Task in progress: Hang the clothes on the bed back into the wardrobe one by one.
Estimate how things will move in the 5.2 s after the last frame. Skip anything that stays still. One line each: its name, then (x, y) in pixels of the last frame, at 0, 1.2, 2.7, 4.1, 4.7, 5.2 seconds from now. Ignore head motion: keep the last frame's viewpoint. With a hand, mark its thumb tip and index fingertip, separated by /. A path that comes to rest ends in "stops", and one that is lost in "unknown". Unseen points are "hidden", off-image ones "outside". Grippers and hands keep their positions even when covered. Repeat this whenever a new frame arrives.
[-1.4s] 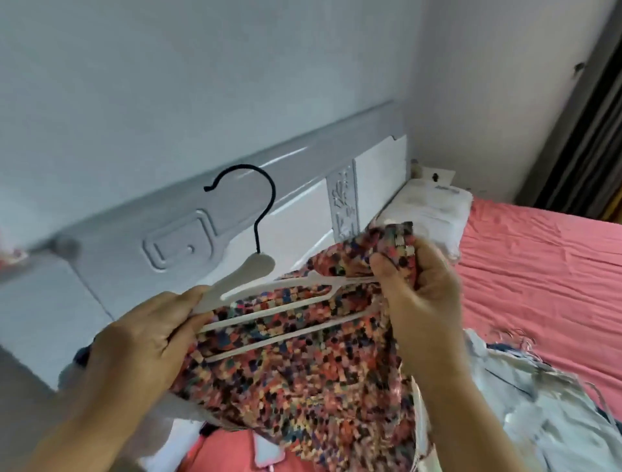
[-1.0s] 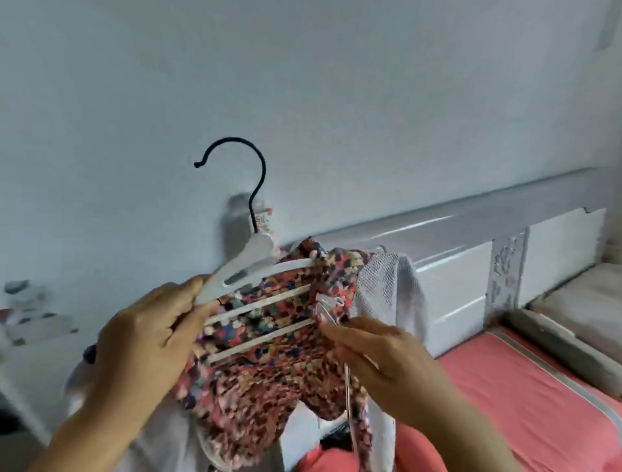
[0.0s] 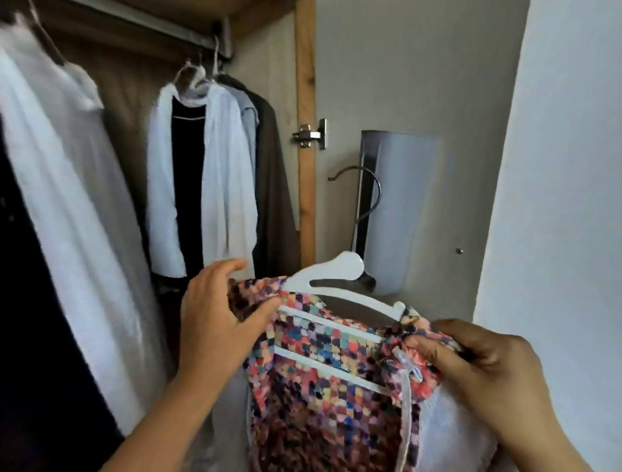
white mesh jacket with multicolored lining on a white hanger: (335, 399) (257, 302) (196, 134) (182, 175) (182, 175) hidden
left hand: (282, 298)/(249, 264) (240, 207)/(226, 173) (164, 101)/(153, 80) (195, 188)/(202, 189) (343, 434)/(356, 423) unknown
right hand: (424, 347)/(411, 327) (283, 230)/(295, 229) (193, 66)/(197, 63) (234, 195)/(240, 185) (369, 471)/(383, 465) unknown

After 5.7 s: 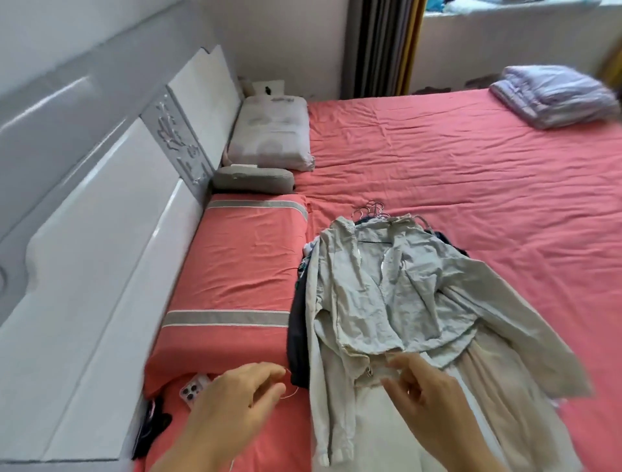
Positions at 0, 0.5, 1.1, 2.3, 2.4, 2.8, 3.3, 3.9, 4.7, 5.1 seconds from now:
light beige zip jacket on a dark wire hanger: (398, 297) (398, 297) (398, 297) (383, 247) (384, 242) (324, 245) (104, 277) outside hidden hidden
left hand: (289, 389)/(297, 383) (363, 281)/(365, 279) (369, 231)/(364, 231) (367, 182)/(369, 179) (362, 174)/(368, 167) (222, 203)/(212, 128) outside unknown
right hand: (379, 387)/(388, 378) (429, 288)/(432, 288) (415, 229)/(421, 228) (418, 191)/(423, 176) (421, 182)/(428, 174) (384, 135)/(387, 115) (69, 101)/(78, 95) unknown

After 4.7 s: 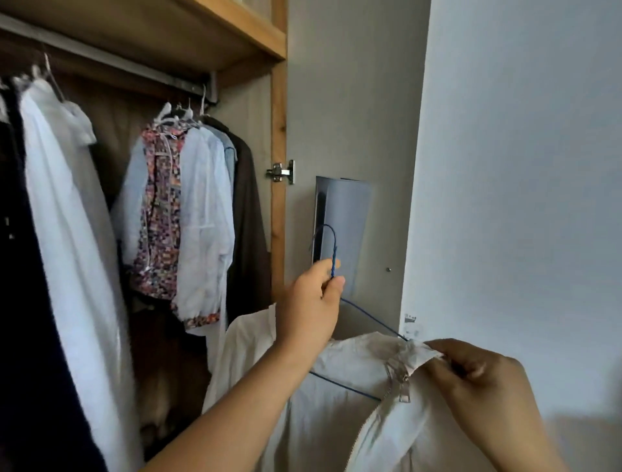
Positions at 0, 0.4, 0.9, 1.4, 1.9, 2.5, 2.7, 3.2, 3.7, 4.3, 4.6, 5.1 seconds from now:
light beige zip jacket on a dark wire hanger: (345, 414) (269, 363) (200, 300) (177, 239) (173, 182) (178, 173) (179, 170) (172, 182) (176, 228) (176, 228) (176, 228) hidden
left hand: (339, 273)/(341, 267) (213, 232)/(222, 226) (158, 187)/(167, 194) (154, 137)/(158, 130) (144, 129)/(150, 131) (160, 132)/(158, 138) (156, 123)/(156, 127) (159, 143)/(154, 151) (155, 166)/(149, 154) (226, 324)/(232, 317) (284, 423)/(292, 421) outside
right hand: (416, 362)/(404, 353) (277, 322)/(282, 284) (184, 262)/(185, 223) (165, 190)/(162, 157) (162, 126)/(168, 103) (169, 114)/(162, 95) (171, 113)/(163, 103) (164, 139)/(164, 118) (174, 166)/(185, 142) (245, 336)/(248, 329) (323, 432)/(327, 424) outside

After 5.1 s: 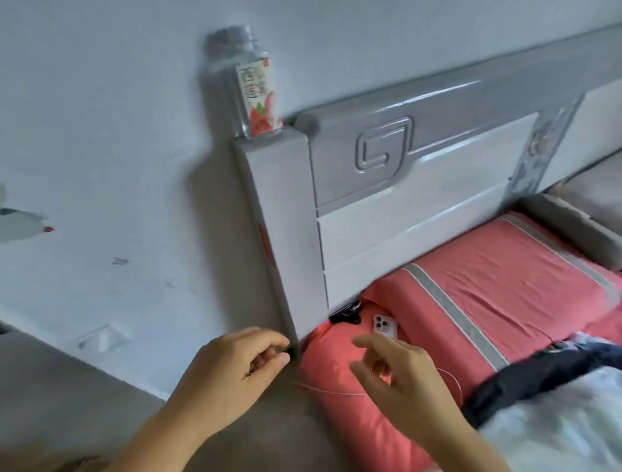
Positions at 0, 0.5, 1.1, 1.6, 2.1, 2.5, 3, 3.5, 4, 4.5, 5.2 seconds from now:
pale floral sleeveless dress on a green hanger: (554, 433) (554, 433) (554, 433) (554, 433) outside outside outside outside hidden hidden outside
left hand: (292, 362)/(294, 348) (560, 390)/(550, 374) outside outside outside outside outside unknown
right hand: (351, 365)/(345, 349) outside outside outside outside outside outside unknown

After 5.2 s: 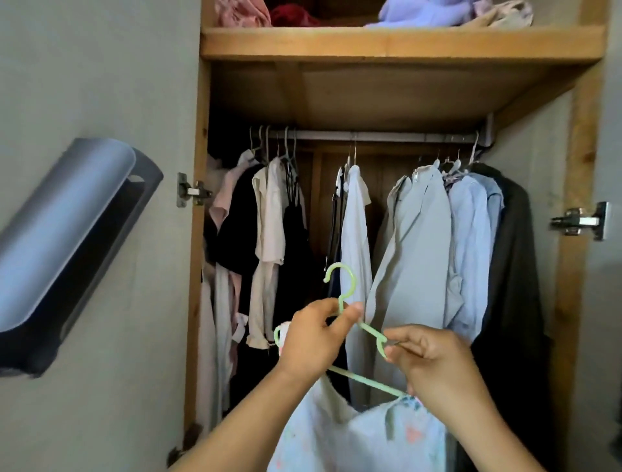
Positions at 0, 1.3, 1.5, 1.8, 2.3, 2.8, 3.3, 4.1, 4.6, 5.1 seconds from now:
pale floral sleeveless dress on a green hanger: (355, 443) (315, 228) (322, 216) (332, 211) (339, 196) (343, 190) (339, 197) (335, 238) (335, 238) hidden
left hand: (365, 308)/(345, 328) (321, 157)/(326, 166) (319, 153)/(325, 153) (331, 150)/(337, 148) (342, 136)/(342, 119) (346, 127)/(347, 112) (345, 141)/(348, 124) (321, 206)/(323, 202) (194, 401)/(188, 382) unknown
right hand: (382, 347)/(377, 343) (329, 168)/(331, 153) (339, 152)/(327, 157) (339, 164)/(341, 156) (368, 166)/(356, 154) (363, 165)/(355, 154) (360, 163)/(362, 152) (351, 198)/(349, 193) (222, 358)/(213, 354) unknown

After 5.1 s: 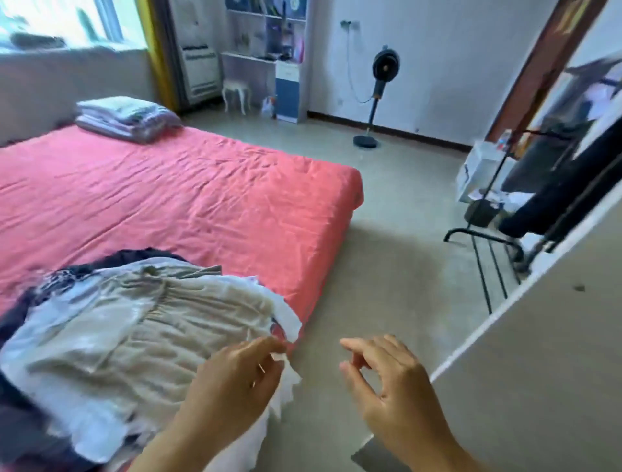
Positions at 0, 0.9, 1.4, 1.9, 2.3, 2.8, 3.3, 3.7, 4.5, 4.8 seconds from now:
beige sequined dress on a pink hanger: (155, 336) (155, 336) (155, 336) (139, 346) (125, 324) (112, 321) (206, 320) (413, 470) hidden hidden
left hand: (279, 361)/(289, 346) (59, 301)/(69, 303) (88, 301)/(92, 302) (71, 314)/(73, 309) (39, 288)/(36, 293) (5, 264)/(17, 259) (127, 197)/(145, 202) (357, 276)/(381, 271) unknown
right hand: (343, 361)/(339, 345) (101, 277)/(101, 277) (114, 276)/(112, 273) (96, 287)/(93, 283) (93, 267)/(91, 265) (110, 244)/(108, 239) (226, 238)/(214, 226) outside unknown

